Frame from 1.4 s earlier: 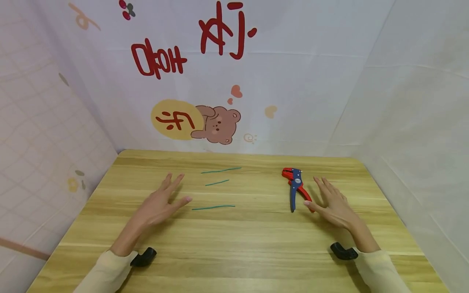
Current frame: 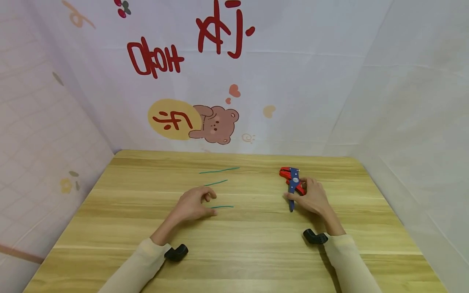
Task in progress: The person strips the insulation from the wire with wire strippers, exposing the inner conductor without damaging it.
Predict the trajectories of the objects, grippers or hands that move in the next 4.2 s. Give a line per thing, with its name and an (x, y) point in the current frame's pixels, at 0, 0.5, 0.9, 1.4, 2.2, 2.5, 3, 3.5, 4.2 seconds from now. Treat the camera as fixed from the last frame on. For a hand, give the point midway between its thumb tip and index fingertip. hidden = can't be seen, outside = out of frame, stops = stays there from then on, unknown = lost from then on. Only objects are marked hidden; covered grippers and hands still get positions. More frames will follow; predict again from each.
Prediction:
red and blue wire stripper: (295, 183) (294, 183) (295, 188) (297, 190) (298, 187) (298, 186) (291, 186) (285, 187) (282, 189)
long green wire: (213, 207) (214, 207) (214, 208) (213, 208) (212, 200) (215, 198) (217, 196) (218, 196) (219, 193)
left hand: (216, 207) (213, 209) (213, 209) (212, 209) (211, 203) (214, 200) (215, 198) (216, 197) (219, 195)
right hand: (294, 188) (295, 194) (294, 199) (292, 198) (288, 193) (286, 188) (282, 188) (278, 192) (269, 198)

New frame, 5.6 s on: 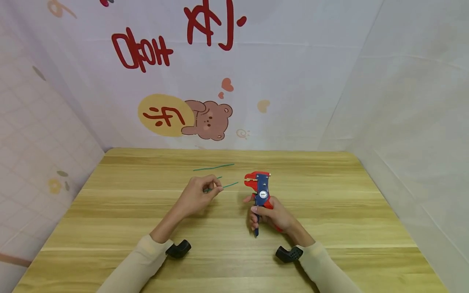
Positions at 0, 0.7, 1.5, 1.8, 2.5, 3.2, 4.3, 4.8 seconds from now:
long green wire: (221, 188) (230, 184) stops
left hand: (222, 191) (229, 188) stops

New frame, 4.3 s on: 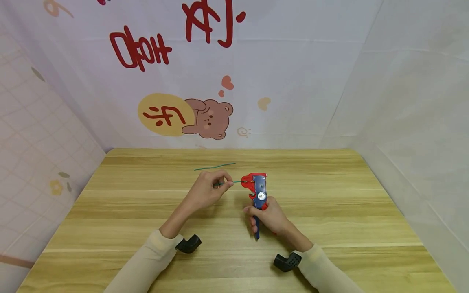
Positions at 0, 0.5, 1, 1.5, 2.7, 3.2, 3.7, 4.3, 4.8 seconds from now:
long green wire: (232, 183) (232, 184) (232, 184) (231, 184) (228, 183) (227, 183) (205, 176) (206, 180) (205, 187)
left hand: (232, 186) (231, 187) (231, 187) (230, 187) (227, 187) (225, 187) (207, 180) (208, 183) (204, 191)
right hand: (247, 214) (248, 216) (248, 215) (250, 214) (249, 214) (248, 215) (252, 210) (250, 206) (253, 204)

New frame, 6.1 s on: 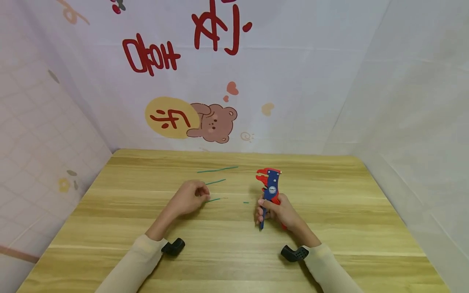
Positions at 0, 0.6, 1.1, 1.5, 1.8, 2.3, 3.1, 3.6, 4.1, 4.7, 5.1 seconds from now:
red and blue wire stripper: (272, 192) (272, 191) (272, 191) (271, 192) (271, 192) (271, 193) (270, 195) (267, 196) (266, 197) (264, 199) (262, 199)
long green wire: (207, 201) (219, 200) stops
short green wire: (214, 182) (214, 182) (216, 184) (215, 188) (217, 187) (224, 186) (229, 184) (230, 184) (233, 184) (240, 184) (240, 184)
left hand: (208, 198) (212, 184) (209, 186) (209, 189) (211, 188) (218, 187) (224, 188) (226, 188) (228, 188) stops
right hand: (259, 203) (261, 203) (259, 203) (259, 204) (259, 205) (259, 205) (258, 209) (256, 210) (255, 211) (252, 214) (251, 215)

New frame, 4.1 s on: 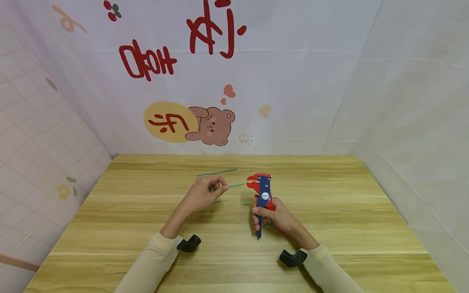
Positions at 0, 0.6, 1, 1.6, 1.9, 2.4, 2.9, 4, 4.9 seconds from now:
right hand: (254, 213) (251, 216) (250, 217) (250, 218) stops

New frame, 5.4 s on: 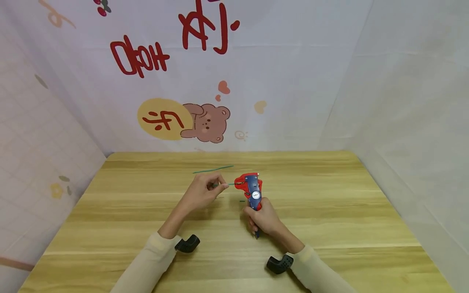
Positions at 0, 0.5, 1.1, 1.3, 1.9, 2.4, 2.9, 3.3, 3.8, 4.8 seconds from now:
short green wire: (232, 184) (230, 184) (228, 186) (227, 185) (227, 185) (227, 185) (226, 185) (226, 185) (225, 186) (221, 185)
left hand: (226, 189) (223, 189) (221, 190) (220, 190) (220, 190) (220, 190) (218, 190) (218, 190) (216, 190) (213, 189)

